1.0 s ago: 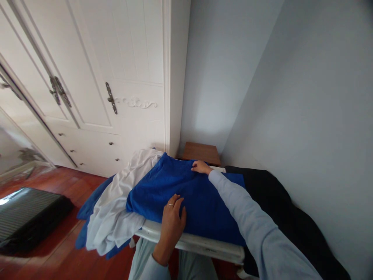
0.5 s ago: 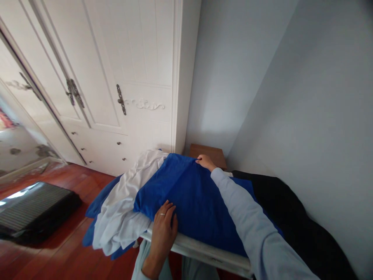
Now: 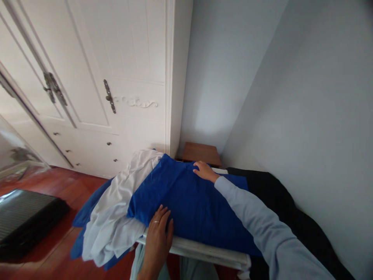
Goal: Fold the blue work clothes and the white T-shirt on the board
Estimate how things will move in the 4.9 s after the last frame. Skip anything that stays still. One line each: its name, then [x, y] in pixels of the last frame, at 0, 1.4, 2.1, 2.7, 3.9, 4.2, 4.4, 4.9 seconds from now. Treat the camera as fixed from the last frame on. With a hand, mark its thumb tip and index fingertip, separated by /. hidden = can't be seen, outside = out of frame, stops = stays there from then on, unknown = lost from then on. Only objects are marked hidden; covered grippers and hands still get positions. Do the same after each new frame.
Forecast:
left hand: [170, 220]/[171, 212] [136, 211]/[129, 211] [128, 208]/[119, 203] [186, 215]/[189, 207] [179, 233]/[185, 225] [180, 233]/[186, 225] [179, 233]/[185, 226] [176, 233]/[182, 226]
right hand: [195, 170]/[194, 167] [272, 227]/[269, 215] [288, 250]/[281, 239] [216, 182]/[211, 177] [202, 169]/[202, 166] unknown

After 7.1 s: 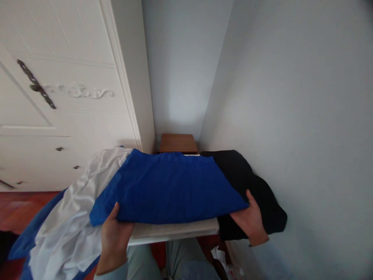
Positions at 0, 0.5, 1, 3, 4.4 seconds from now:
plain royal blue shirt: [171, 188] [173, 191] [181, 185] [241, 193] [231, 185]
left hand: [122, 203]/[120, 193] [114, 207]/[110, 198] [126, 188]/[118, 185] [227, 183]/[226, 176] [232, 222]/[227, 199]
right hand: [241, 190]/[230, 188] [212, 160]/[209, 164] [215, 150]/[211, 148] [263, 205]/[265, 196] [207, 146]/[208, 141]

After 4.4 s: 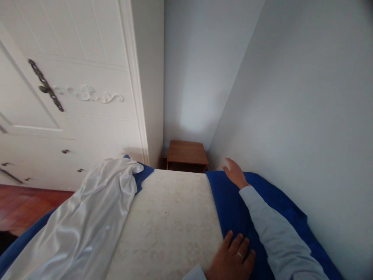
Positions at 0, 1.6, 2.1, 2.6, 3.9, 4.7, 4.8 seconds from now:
white T-shirt with CHINA print: [85, 226] [85, 226] [84, 238] [109, 248] [137, 252] [138, 244] [138, 241]
left hand: outside/[254, 250] outside/[206, 253] [60, 272]/[64, 254] outside/[155, 261] outside outside outside
right hand: [224, 165]/[225, 159] [287, 239]/[278, 212] unknown

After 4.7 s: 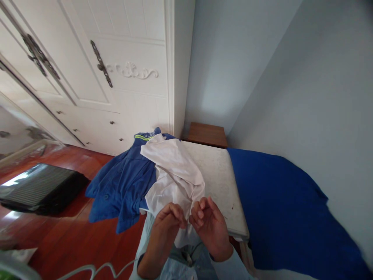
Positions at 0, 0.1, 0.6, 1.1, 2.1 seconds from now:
left hand: [181, 216]/[177, 217] [174, 216]/[167, 219] [173, 218]/[167, 218] [178, 221]/[176, 225] [192, 226]/[193, 221]
right hand: [208, 197]/[203, 209] [208, 198]/[203, 210] [215, 197]/[215, 211] [217, 200]/[213, 214] [194, 214]/[193, 222]

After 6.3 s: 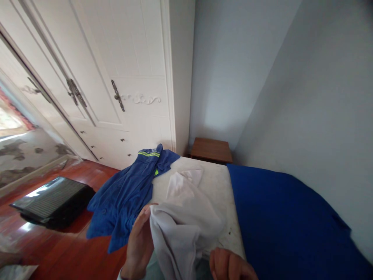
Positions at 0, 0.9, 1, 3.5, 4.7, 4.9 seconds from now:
white T-shirt with CHINA print: [185, 222] [187, 220] [187, 220] [216, 249] [196, 212] [196, 210]
left hand: [151, 210]/[154, 209] [172, 247]/[177, 232] [172, 238]/[177, 235] [100, 193]/[93, 196] [146, 165]/[144, 166] [141, 153]/[140, 154]

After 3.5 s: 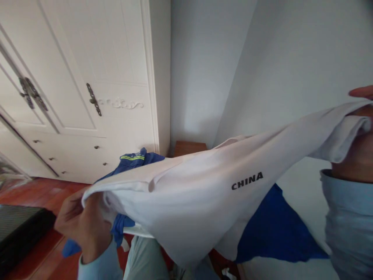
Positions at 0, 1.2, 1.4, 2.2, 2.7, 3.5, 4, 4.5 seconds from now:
white T-shirt with CHINA print: [201, 198] [183, 204] [183, 202] [183, 204] [182, 201] [181, 201] [184, 211] [183, 208]
left hand: [101, 186]/[93, 189] [132, 168]/[129, 170] [126, 156]/[124, 158] [161, 177]/[161, 170] [156, 175]/[153, 167] stops
right hand: [352, 104]/[339, 98] [227, 171]/[229, 173] [233, 166]/[232, 165] [231, 204]/[230, 199] [233, 244]/[236, 245] [229, 237]/[235, 247] outside/[224, 264] [241, 203]/[241, 199]

